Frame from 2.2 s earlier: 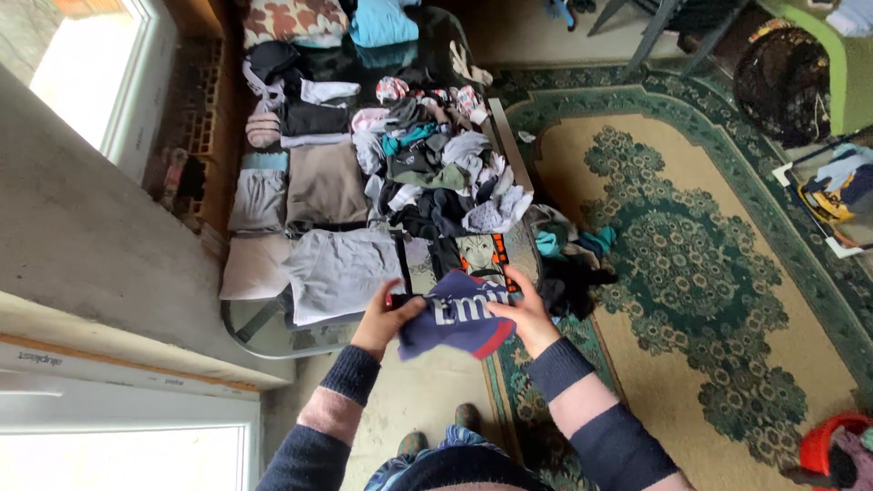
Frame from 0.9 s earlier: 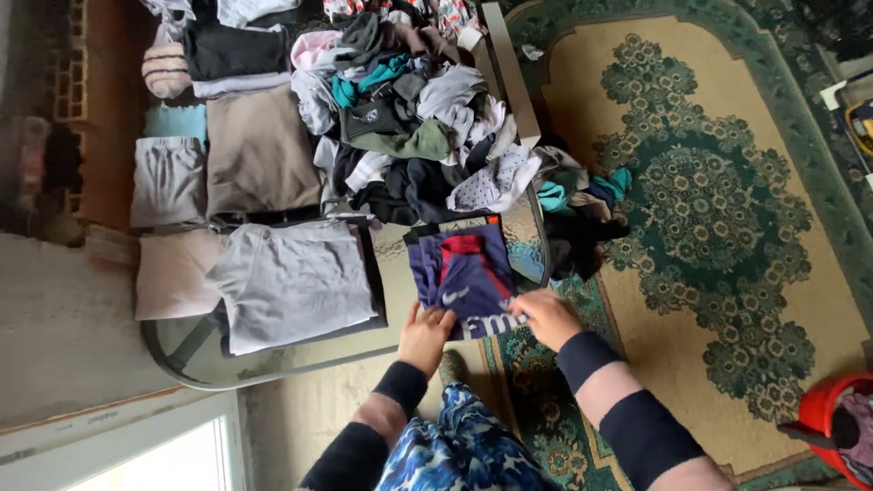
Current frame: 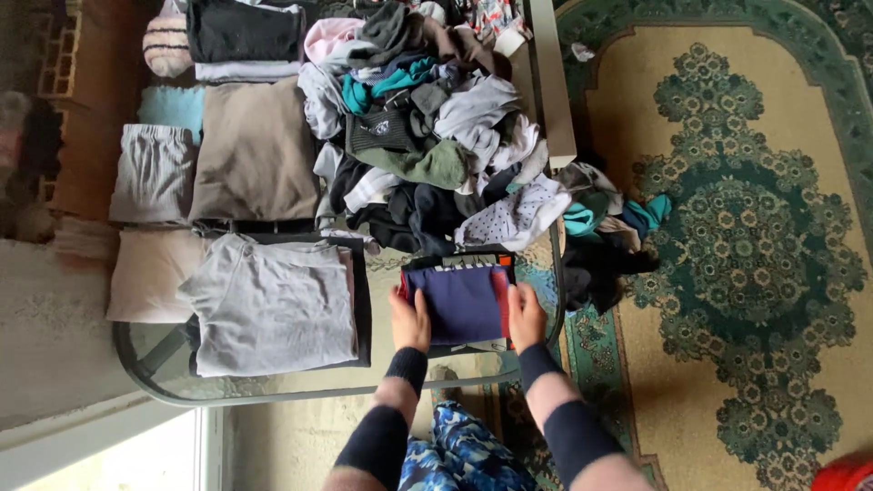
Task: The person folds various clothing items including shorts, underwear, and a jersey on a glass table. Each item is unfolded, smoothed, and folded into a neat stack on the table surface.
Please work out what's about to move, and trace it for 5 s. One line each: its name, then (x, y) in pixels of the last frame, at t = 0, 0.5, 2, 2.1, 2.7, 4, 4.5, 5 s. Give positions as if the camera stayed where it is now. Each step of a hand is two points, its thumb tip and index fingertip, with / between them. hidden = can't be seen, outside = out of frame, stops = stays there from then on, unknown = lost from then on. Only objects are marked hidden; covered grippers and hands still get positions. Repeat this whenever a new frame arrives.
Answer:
light grey T-shirt: (476, 110) (476, 110) (476, 110) (472, 110) (467, 49) outside outside outside
left hand: (416, 291)/(399, 287) (425, 325)/(409, 312) (442, 303)/(445, 292) (439, 306)/(443, 297) (424, 321)/(431, 313) outside outside outside
right hand: (511, 287)/(515, 284) (506, 319)/(510, 319) (469, 143)/(458, 103) (465, 143)/(464, 110) outside outside outside unknown

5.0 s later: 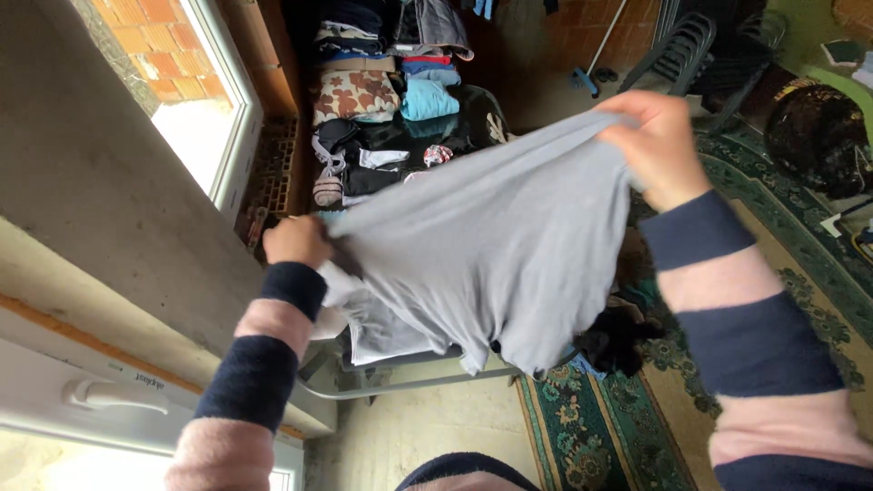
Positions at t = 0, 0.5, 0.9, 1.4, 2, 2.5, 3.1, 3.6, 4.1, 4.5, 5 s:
light grey T-shirt: (491, 245) (456, 235) (447, 222) (436, 314) (434, 355) (432, 244) (438, 263) (444, 224) (438, 178) (434, 278) (435, 223)
left hand: (317, 245)/(320, 240) (255, 178)/(254, 167) (237, 167)/(228, 167) (248, 213)/(261, 214) (338, 299)/(344, 293) (250, 207)/(256, 206) (244, 204)/(244, 203) (203, 179)/(213, 181) (177, 177)/(207, 146) (268, 203)/(282, 211) (194, 171)/(199, 178)
right hand: (604, 131)/(593, 111) (696, 154)/(680, 132) (711, 134)/(712, 115) (645, 160)/(635, 170) (573, 262)/(525, 269) (588, 182)/(587, 177) (591, 182)/(596, 185) (647, 139)/(657, 153) (706, 123)/(651, 103) (591, 177)/(573, 187) (654, 135)/(653, 139)

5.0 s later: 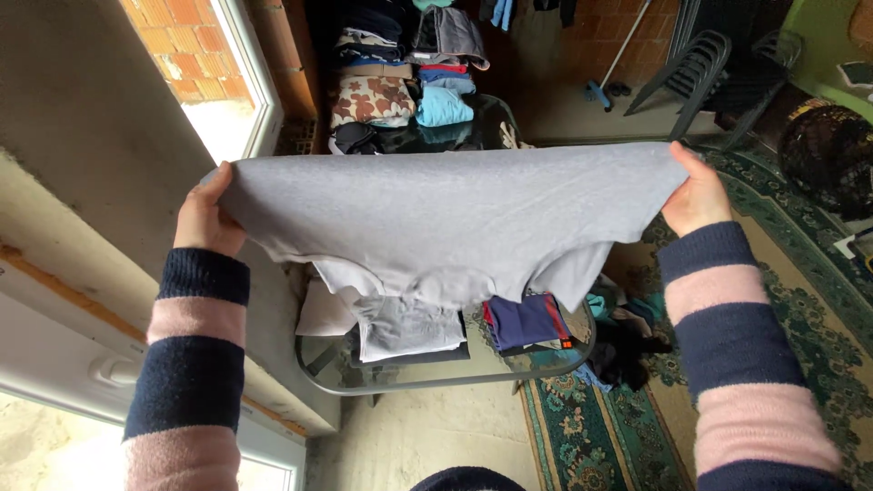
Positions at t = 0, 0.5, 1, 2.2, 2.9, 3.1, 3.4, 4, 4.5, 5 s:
light grey T-shirt: (453, 221) (446, 222) (443, 240) (444, 322) (411, 274) (417, 279) (419, 269) (396, 262) (413, 327) (416, 327)
left hand: (225, 161)/(229, 169) (222, 165)/(217, 184) (186, 205)/(191, 212) (444, 241)/(441, 238) (340, 203)/(343, 195) (329, 234)/(326, 226) (337, 265)/(324, 250) (326, 272)/(321, 254) (353, 388)/(363, 375) (364, 316)/(353, 309)
right hand: (670, 143)/(669, 147) (675, 159)/(672, 136) (691, 184)/(703, 180) (454, 236)/(463, 185) (493, 267)/(493, 261) (502, 244)/(501, 231) (510, 232)/(505, 213) (464, 249)/(464, 234) (465, 362)/(458, 348) (460, 308)/(471, 295)

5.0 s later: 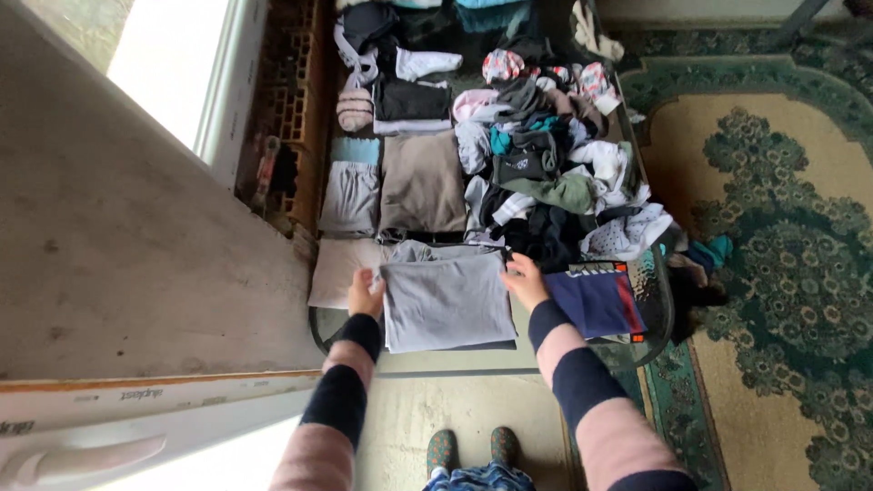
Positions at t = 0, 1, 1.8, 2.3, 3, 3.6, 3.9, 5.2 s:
light grey long underwear: (472, 145) (472, 145) (472, 145) (472, 145) (472, 145) (472, 145) (472, 139) (760, 44)
left hand: (384, 280)/(371, 270) (413, 300)/(409, 310) (400, 316)/(378, 296) (448, 293)/(444, 264) (451, 290)/(418, 261) (495, 257)/(480, 242) (499, 260)/(487, 252) (527, 267)/(500, 217)
right hand: (500, 273)/(514, 254) (486, 308)/(503, 308) (514, 309)/(523, 292) (453, 286)/(455, 263) (456, 291)/(485, 257) (484, 159)/(487, 131) (474, 171)/(462, 134) outside

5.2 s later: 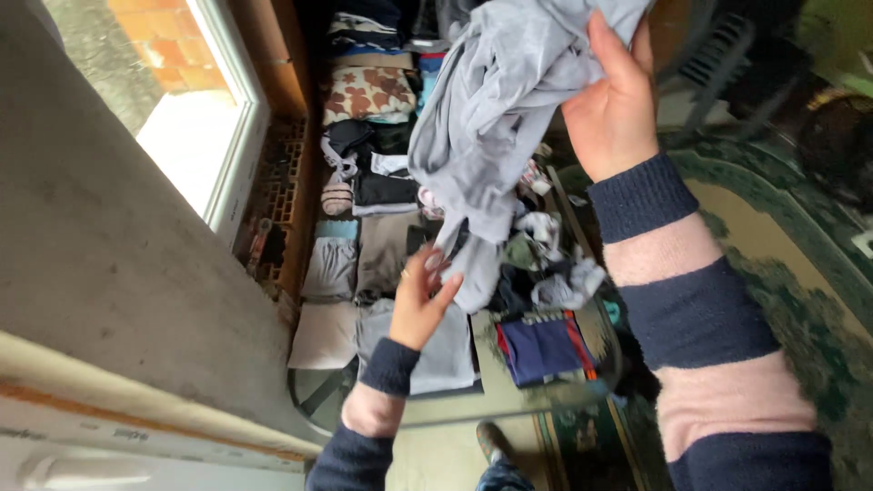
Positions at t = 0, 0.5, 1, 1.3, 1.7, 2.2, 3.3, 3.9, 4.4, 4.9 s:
light grey long underwear: (498, 123) (608, 376) (651, 452) (626, 461) outside outside outside outside (513, 490) outside
left hand: (457, 280)/(437, 247) (541, 432)/(528, 293) (511, 401)/(531, 387) (468, 408)/(471, 399) (470, 446)/(456, 405) (453, 454)/(444, 427) (253, 384)/(291, 398) (312, 431)/(292, 380) (321, 397)/(311, 372) (302, 452)/(267, 456)
right hand: (594, 22)/outside (761, 277)/(693, 170) (866, 410)/(842, 349) outside outside (797, 421)/(791, 408) outside outside (765, 419)/(792, 414) (791, 417)/(804, 428)

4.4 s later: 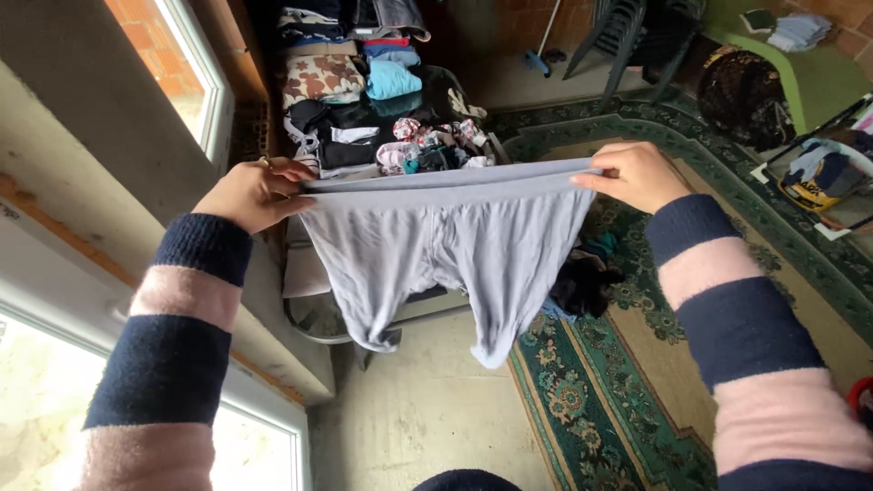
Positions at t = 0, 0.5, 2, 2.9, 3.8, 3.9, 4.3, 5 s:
light grey long underwear: (443, 245) (431, 244) (397, 252) (402, 247) (409, 251) (409, 253) (415, 261) (401, 299)
left hand: (319, 204)/(310, 196) (314, 200)/(294, 201) (387, 166)/(387, 152) (309, 159)/(319, 147) (321, 164)/(336, 155) (317, 161)/(332, 153) (330, 186)/(345, 174) (329, 247)/(357, 206)
right hand: (576, 179)/(595, 180) (576, 160)/(580, 161) (451, 262)/(421, 289) (491, 226)/(490, 213) (485, 250)/(492, 222) (486, 249)/(493, 226) (494, 258)/(508, 249) (459, 299)/(457, 286)

